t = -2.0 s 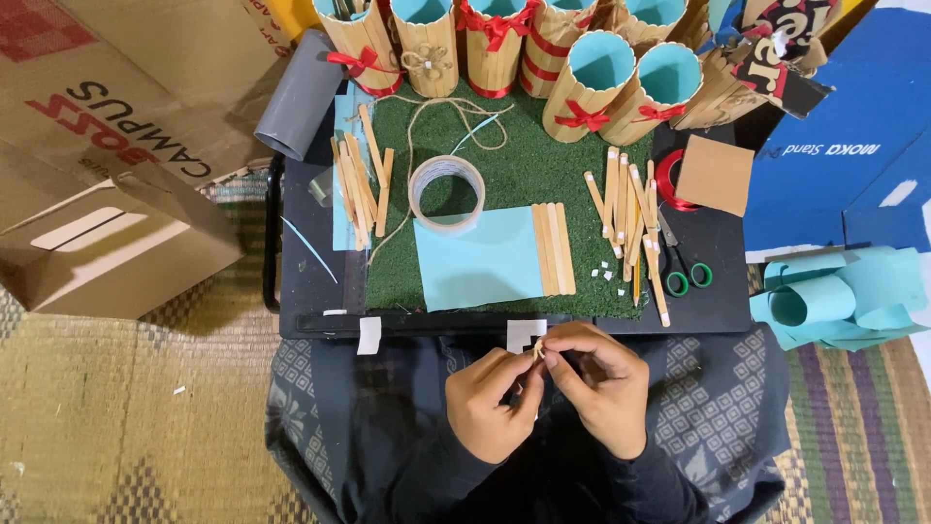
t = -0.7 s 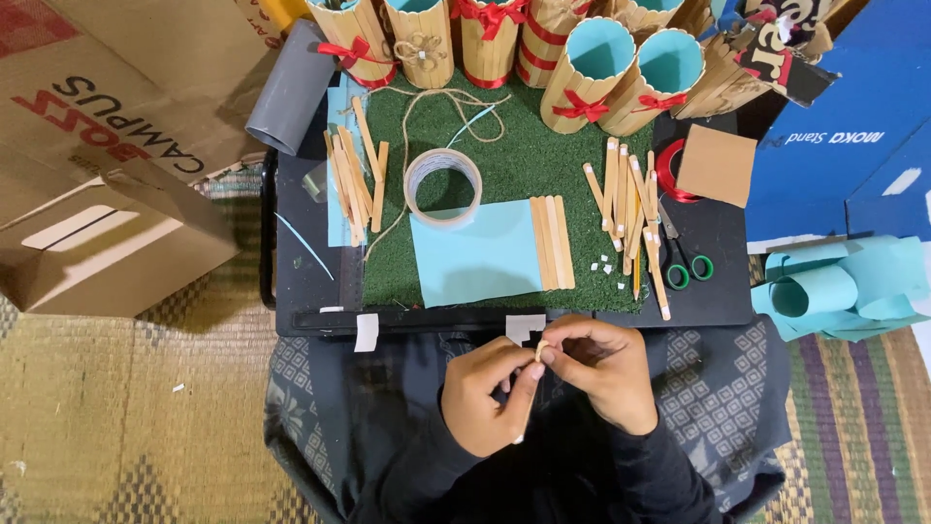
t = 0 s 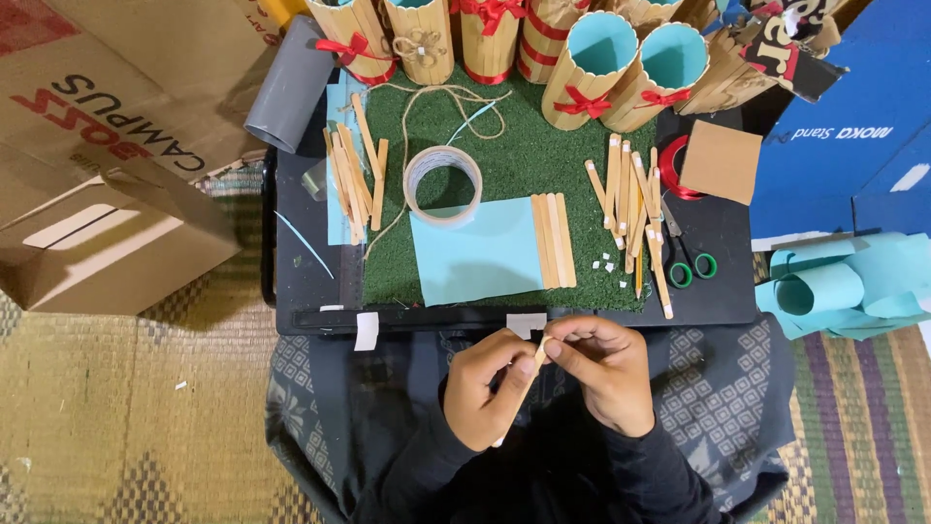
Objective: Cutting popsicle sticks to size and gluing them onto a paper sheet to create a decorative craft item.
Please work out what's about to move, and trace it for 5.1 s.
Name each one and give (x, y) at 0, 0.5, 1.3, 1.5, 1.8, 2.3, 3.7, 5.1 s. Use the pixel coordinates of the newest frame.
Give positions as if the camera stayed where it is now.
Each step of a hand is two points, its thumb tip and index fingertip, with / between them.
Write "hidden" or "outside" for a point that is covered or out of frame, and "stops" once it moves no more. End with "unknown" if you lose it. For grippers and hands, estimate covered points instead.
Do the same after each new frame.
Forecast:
wooden popsicle stick with taped ends: (532, 370) (529, 354) (481, 322) (492, 329) (519, 314) (521, 312) (530, 298) (553, 335)
left hand: (534, 363)/(537, 369) (525, 360)/(533, 350) (521, 344)/(525, 333) (525, 351)/(527, 341) (527, 351)/(522, 353) (524, 354)/(516, 361) (520, 344)/(512, 351) (522, 379)/(519, 375)
right hand: (551, 351)/(553, 337) (538, 359)/(535, 335) (546, 348)/(541, 332) (548, 354)/(548, 340) (542, 366)/(542, 352) (537, 361)/(547, 361) (528, 354)/(543, 358) (584, 313)/(581, 295)

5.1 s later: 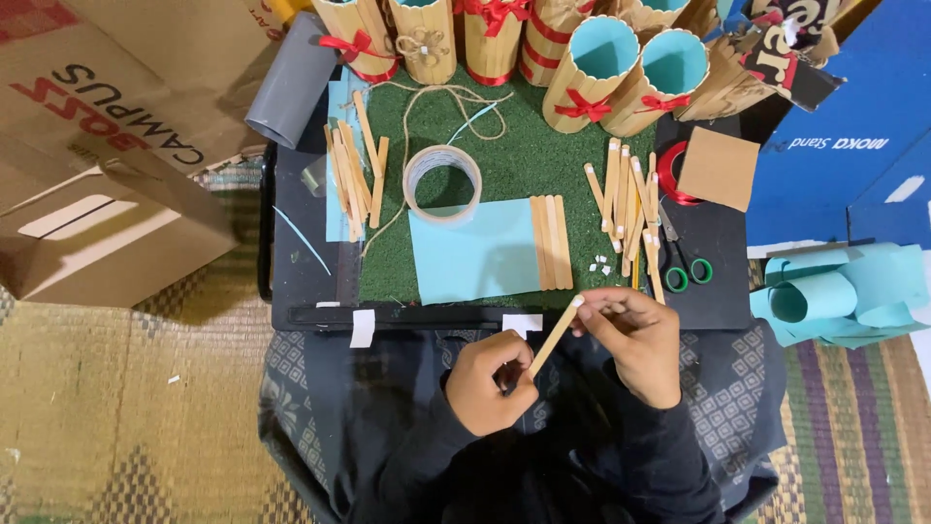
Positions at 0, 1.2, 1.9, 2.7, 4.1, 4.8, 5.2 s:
wooden popsicle stick with taped ends: (554, 338) (550, 350) (550, 356) (550, 354) (547, 339) (548, 337) (499, 303)
left hand: (523, 382)/(521, 377) (547, 355)/(551, 339) (544, 364)/(546, 359) (542, 363)/(545, 356) (541, 346)/(544, 342) (539, 346)/(543, 340) (499, 314)/(521, 315)
right hand: (586, 317)/(583, 299) (569, 344)/(573, 329) (569, 356)/(571, 345) (569, 349)/(573, 334) (577, 342)/(574, 335) (576, 332)/(574, 327) (640, 274)/(616, 262)

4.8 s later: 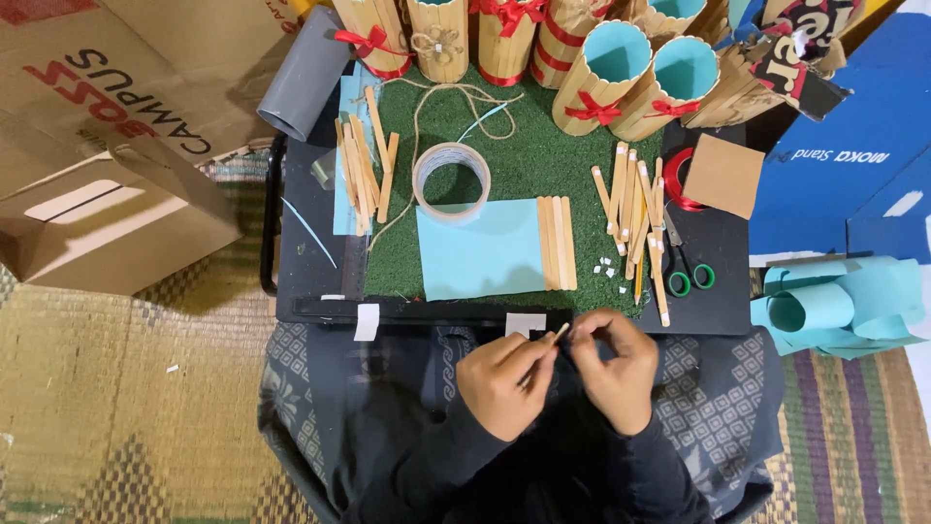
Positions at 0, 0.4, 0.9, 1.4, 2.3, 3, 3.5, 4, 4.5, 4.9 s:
wooden popsicle stick with taped ends: (554, 339) (509, 308) (541, 272) (528, 271) (543, 239) stops
left hand: (545, 347)/(549, 342) (506, 315)/(528, 317) (529, 307)/(542, 297) (516, 279)/(509, 265) (524, 252)/(512, 247) stops
right hand: (580, 336)/(578, 331) (643, 281)/(621, 269) (523, 333)/(524, 326) (539, 323)/(533, 334) (578, 300)/(572, 310) stops

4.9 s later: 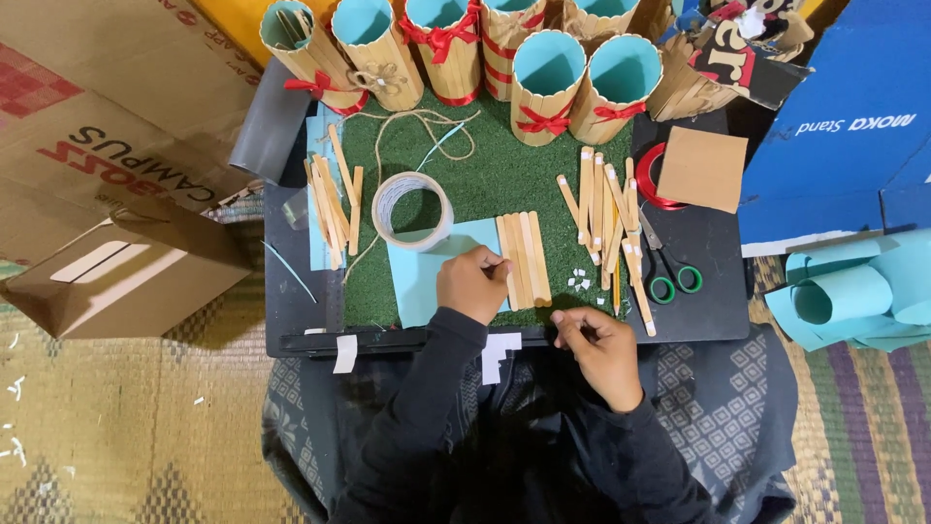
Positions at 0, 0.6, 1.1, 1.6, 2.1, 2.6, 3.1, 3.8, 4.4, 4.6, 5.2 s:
left hand: (506, 267)/(499, 266) (507, 265)/(498, 269) (506, 264)/(497, 266) (516, 263)/(497, 227) (517, 267)/(503, 229) (510, 262)/(495, 218) (529, 266)/(509, 227) (551, 284)/(545, 240) (543, 254)/(548, 204) (546, 252)/(551, 205) (536, 239)/(546, 199)
right hand: (558, 315)/(554, 328) (555, 315)/(551, 328) (555, 315)/(551, 329) (536, 319)/(536, 317) (506, 314)/(510, 297) (514, 320)/(519, 289) (543, 334)/(542, 314) (552, 336)/(554, 319) (523, 299)/(531, 293) (532, 298)/(537, 293) (648, 286)/(653, 272)

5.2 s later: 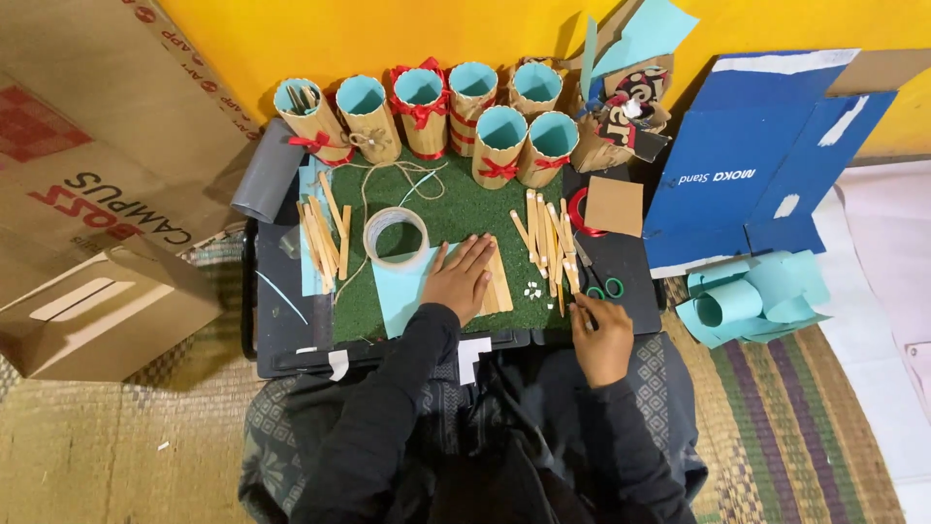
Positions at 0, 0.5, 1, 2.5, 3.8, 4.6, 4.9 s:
wooden popsicle stick with taped ends: (524, 234) (524, 234) (524, 234) (515, 242) (526, 232) (521, 231) (482, 281)
left hand: (489, 271)/(495, 241) (489, 271)/(497, 243) (488, 270)/(496, 243) (484, 265)/(489, 245) (461, 324)/(471, 315) (454, 333)/(465, 327) (475, 297)/(472, 279)
right hand: (576, 304)/(578, 292) (538, 250)/(544, 242) (545, 246)/(541, 239) (519, 237)/(527, 228) (551, 211)/(553, 194) (523, 250)/(531, 255) (488, 310)/(493, 310)

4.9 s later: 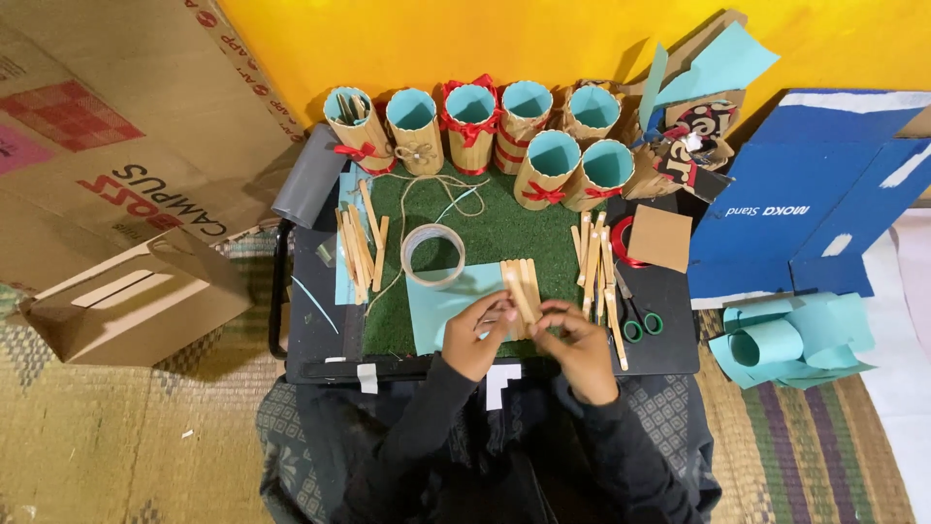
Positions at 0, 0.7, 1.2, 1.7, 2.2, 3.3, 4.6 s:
wooden popsicle stick with taped ends: (521, 300) (532, 332) (532, 340) (533, 343) (533, 335) (535, 331) (487, 326)
left hand: (513, 315)/(509, 296) (525, 339)/(532, 335) (527, 344)/(537, 343) (528, 346)/(533, 347) (526, 340)/(537, 338) (532, 344)/(538, 334) (517, 344)/(510, 335)
right hand: (525, 330)/(530, 330) (544, 332)/(542, 318) (541, 341)/(550, 330) (539, 344)/(545, 337) (548, 333)/(550, 316) (544, 326)/(549, 326) (525, 360)/(524, 346)

